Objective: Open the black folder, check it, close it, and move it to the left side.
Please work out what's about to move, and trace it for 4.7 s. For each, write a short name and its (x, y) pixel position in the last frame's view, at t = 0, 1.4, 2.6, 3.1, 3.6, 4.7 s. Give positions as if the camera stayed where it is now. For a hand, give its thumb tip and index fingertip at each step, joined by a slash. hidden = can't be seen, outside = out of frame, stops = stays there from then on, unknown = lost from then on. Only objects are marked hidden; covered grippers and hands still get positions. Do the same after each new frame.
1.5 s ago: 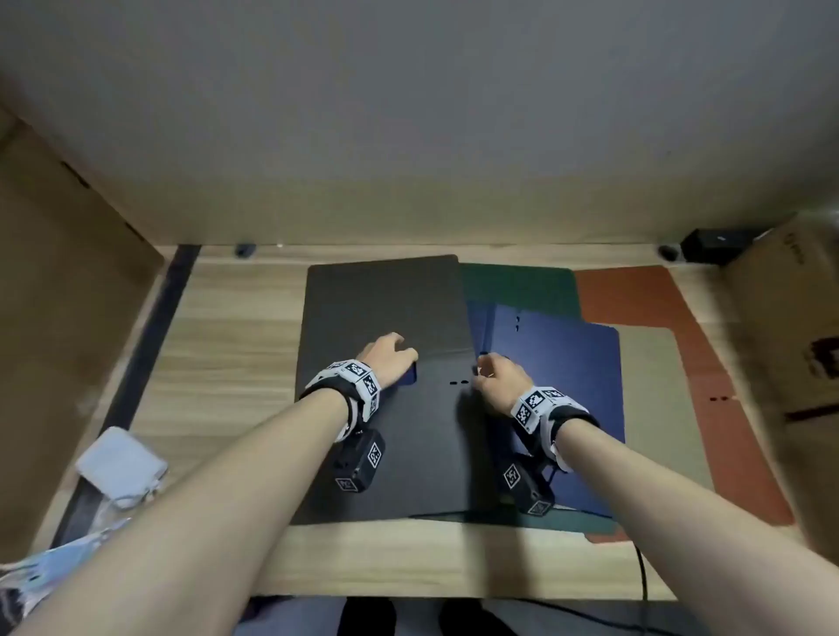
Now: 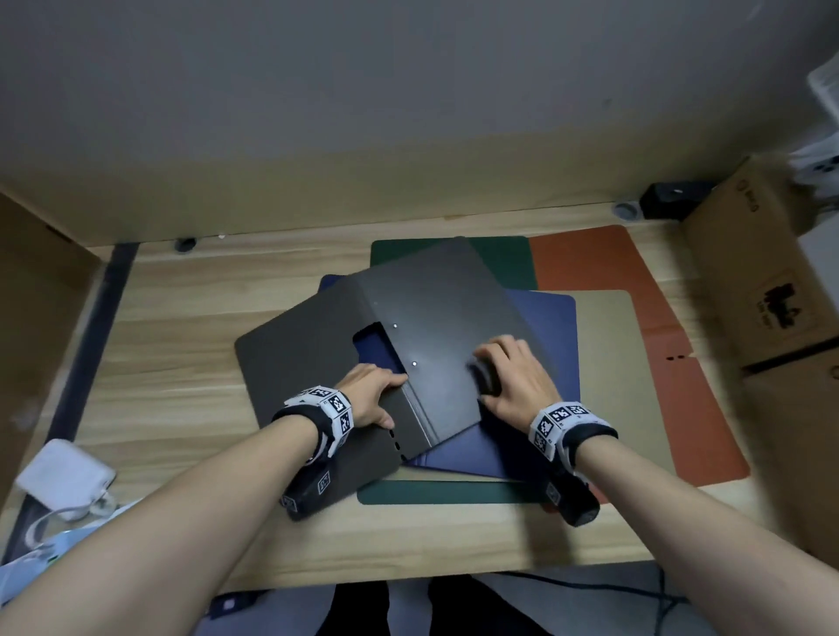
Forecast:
black clipboard folder: (400, 361) (327, 259) (401, 412) (394, 416) (370, 408) (384, 391)
left hand: (397, 420)/(400, 373) (241, 189)/(237, 175) (330, 337)/(324, 317) (266, 420)/(245, 411) (236, 428)/(228, 429) (349, 336)/(359, 345)
right hand: (478, 401)/(478, 356) (413, 149)/(396, 144) (443, 323)/(437, 308) (419, 443)/(414, 365) (399, 446)/(389, 362) (455, 334)/(444, 367)

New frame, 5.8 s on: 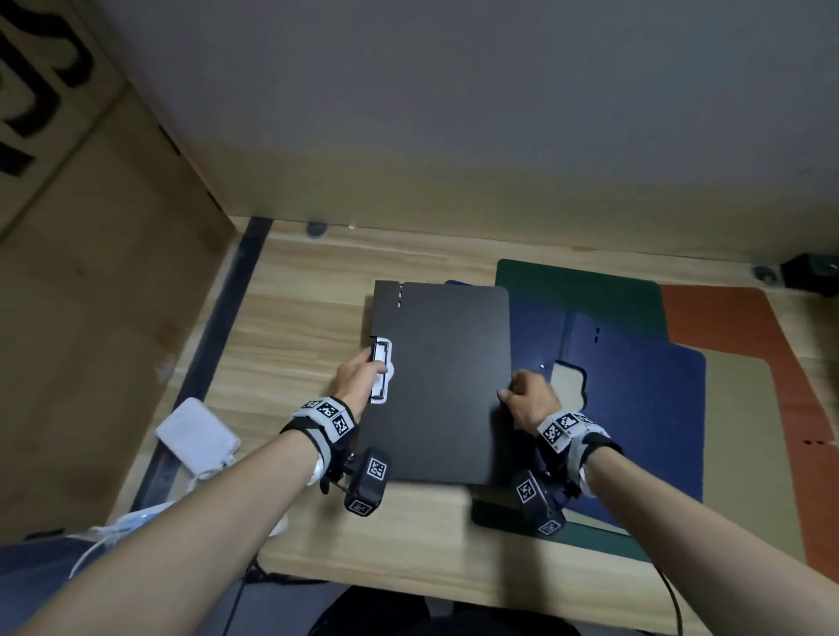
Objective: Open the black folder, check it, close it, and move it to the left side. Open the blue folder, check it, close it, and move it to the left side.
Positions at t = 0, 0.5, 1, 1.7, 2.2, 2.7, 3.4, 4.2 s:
black clipboard folder: (439, 383) (338, 356) (332, 349) (338, 366) stops
blue clipboard folder: (596, 387) (596, 387) (596, 387) (542, 414) (543, 399) (520, 296) (562, 238) (491, 385)
left hand: (385, 373)/(391, 353) (293, 346)/(300, 331) (333, 342)/(333, 317) (429, 414)/(425, 422) (434, 417)/(436, 425) (445, 284)/(466, 311) (476, 279)/(466, 309) (523, 293)/(501, 298)
right hand: (497, 394)/(504, 390) (392, 369)/(409, 350) (431, 373)/(431, 360) (519, 519)/(541, 426) (562, 520)/(552, 434) (664, 324)/(655, 325) outside (690, 327)/(686, 312)

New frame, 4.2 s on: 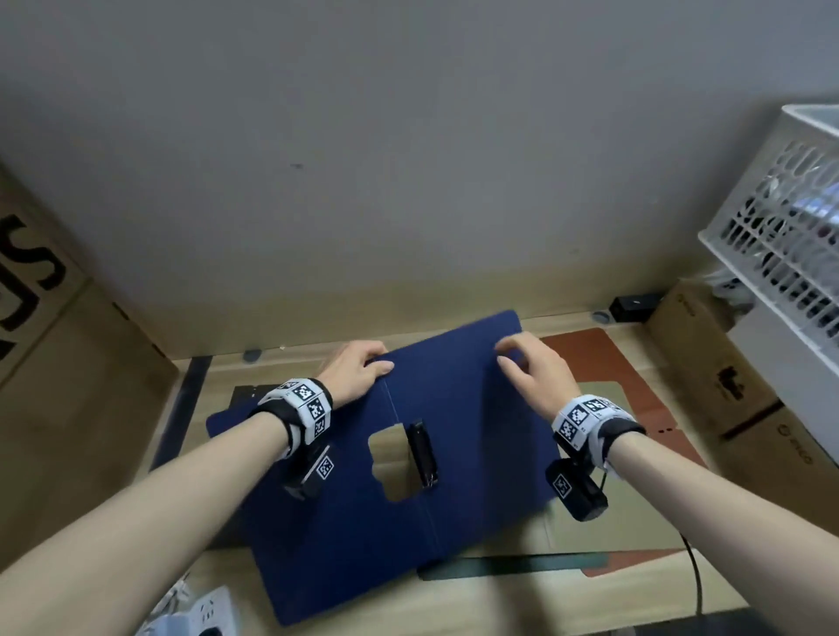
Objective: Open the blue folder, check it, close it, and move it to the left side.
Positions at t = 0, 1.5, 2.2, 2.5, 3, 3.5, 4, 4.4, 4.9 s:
blue clipboard folder: (419, 452) (398, 480) (404, 489) (399, 488) (458, 490) (467, 485) (438, 475) (352, 449) (264, 449)
left hand: (392, 363)/(383, 371) (296, 477)/(291, 457) (292, 504)/(283, 513) (300, 478)/(302, 470) (449, 442)/(434, 454) (400, 513)/(385, 494) (393, 510)/(387, 501) (312, 484)/(309, 474) (224, 486)/(223, 479)
right hand: (501, 360)/(497, 351) (451, 466)/(455, 427) (454, 540)/(454, 468) (451, 528)/(453, 467) (487, 453)/(482, 462) (527, 493)/(519, 481) (492, 497)/(501, 475) (405, 465)/(418, 433) (318, 471)/(334, 440)

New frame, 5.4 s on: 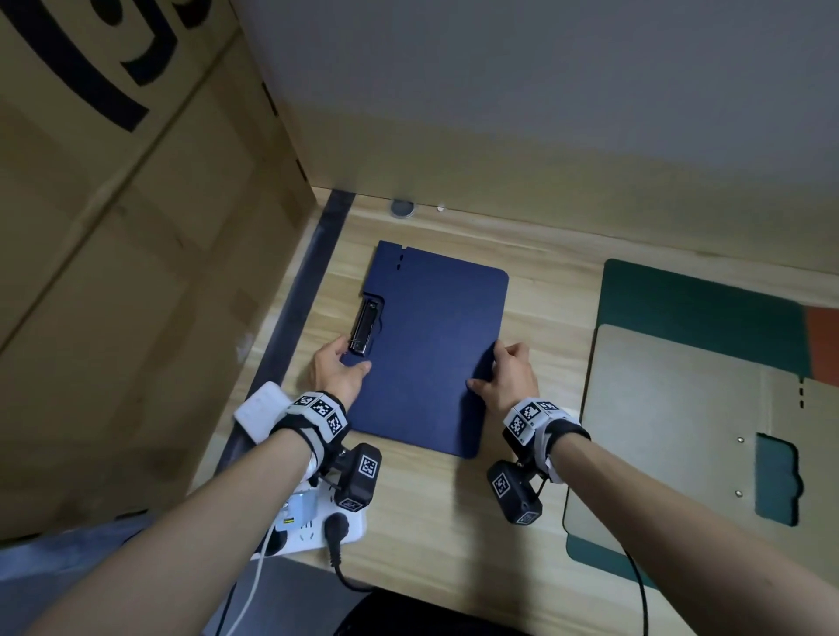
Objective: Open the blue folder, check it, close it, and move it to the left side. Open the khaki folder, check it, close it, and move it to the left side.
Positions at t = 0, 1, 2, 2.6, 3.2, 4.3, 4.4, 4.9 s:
blue clipboard folder: (423, 348) (405, 328) stops
khaki clipboard folder: (738, 466) (740, 475) outside outside (766, 307) (587, 428) (574, 427) (567, 434)
left hand: (369, 366)/(344, 335) (570, 447)/(561, 426) (667, 375)/(665, 383) (754, 273)/(700, 286) (711, 226)/(654, 225) (579, 350)/(602, 317) (535, 371)/(550, 337) (499, 400)/(507, 366)
right hand: (470, 384)/(491, 359) (704, 533)/(740, 483) outside outside outside (698, 357)/(701, 330) (666, 359)/(679, 332) (646, 391)/(648, 362)

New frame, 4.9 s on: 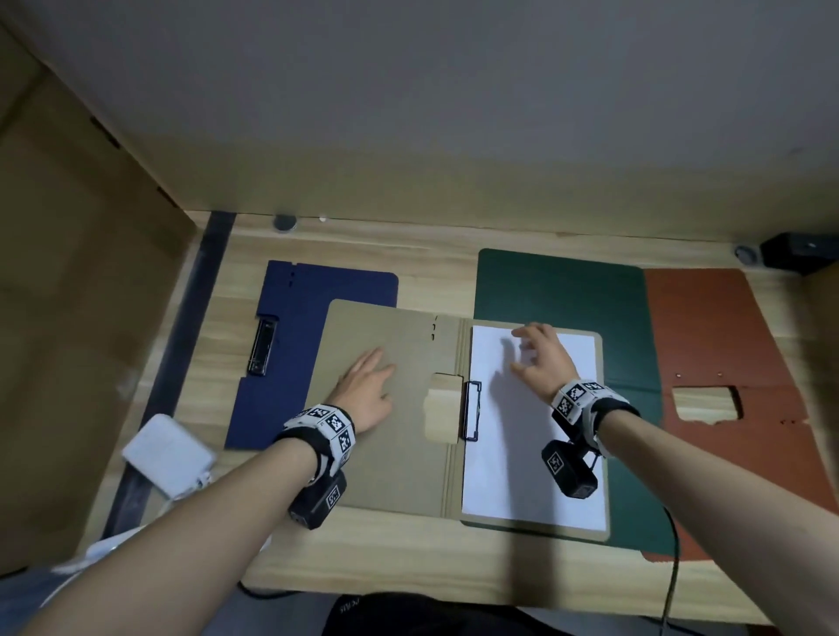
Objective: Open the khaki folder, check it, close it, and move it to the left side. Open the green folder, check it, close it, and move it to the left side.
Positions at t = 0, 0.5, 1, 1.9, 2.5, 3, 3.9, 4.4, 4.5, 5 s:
khaki clipboard folder: (459, 413) (472, 440) (488, 472) (621, 506) (529, 446) (331, 385) (325, 368) (349, 378) (351, 379) (386, 402)
green clipboard folder: (577, 304) (577, 304) (577, 304) (577, 304) (577, 304) (577, 304) (577, 304) (577, 304) (577, 304) (572, 406)
left hand: (384, 394)/(393, 361) (317, 432)/(304, 409) (337, 416)/(330, 399) (500, 438)/(500, 441) (444, 437)/(425, 415) (297, 398)/(301, 385) (311, 408)/(290, 372) (321, 377)/(303, 352) (321, 357)/(311, 332) (471, 373)/(460, 353)
right hand: (512, 364)/(513, 338) (502, 464)/(502, 412) (494, 480)/(498, 412) (612, 457)/(627, 428) (543, 447)/(568, 413) (407, 406)/(442, 358) (399, 411)/(431, 366) (445, 402)/(465, 377) (482, 396)/(495, 376) (613, 420)/(628, 392)

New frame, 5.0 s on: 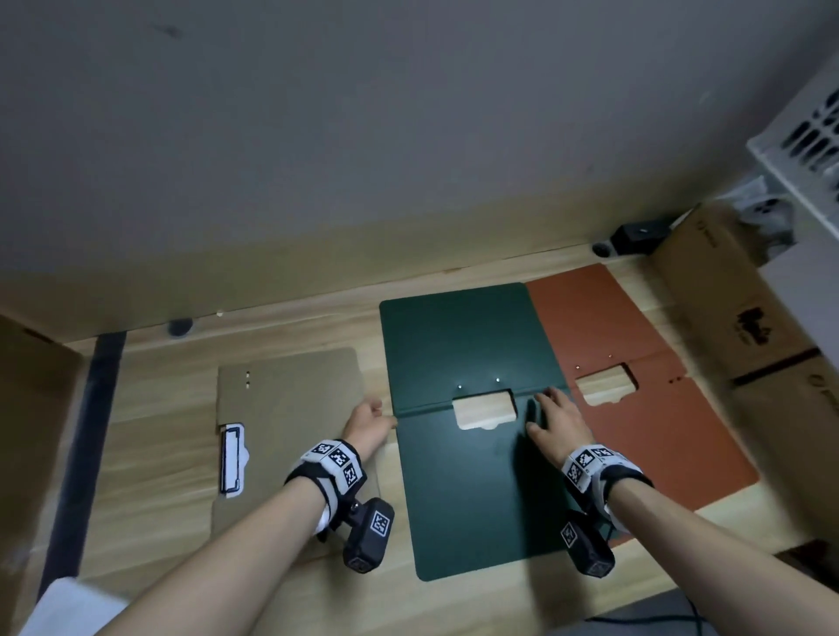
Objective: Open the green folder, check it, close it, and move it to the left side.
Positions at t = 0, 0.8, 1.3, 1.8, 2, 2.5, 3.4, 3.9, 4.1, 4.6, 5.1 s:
green clipboard folder: (482, 426) (483, 419) (444, 323) (478, 327) (434, 372) (428, 412) (430, 411) (467, 418) (501, 412) (491, 399) (449, 409)
left hand: (393, 422)/(381, 405) (425, 369)/(401, 366) (449, 249)/(441, 248) (481, 345)/(477, 346) (462, 434)/(488, 400) (436, 528)/(466, 480) (307, 497)/(288, 481) (428, 404)/(407, 409) (486, 382)/(485, 397) (449, 460)/(428, 447) (407, 472)/(384, 451)
right hand: (531, 426)/(538, 395) (549, 414)/(550, 400) (553, 256)/(579, 175) (538, 323)/(553, 318) (539, 407)/(528, 378) (512, 497)/(510, 442) (468, 476)/(468, 417) (503, 417)/(502, 395) (543, 381)/(534, 385) (564, 422)/(561, 407) (503, 439)/(511, 420)

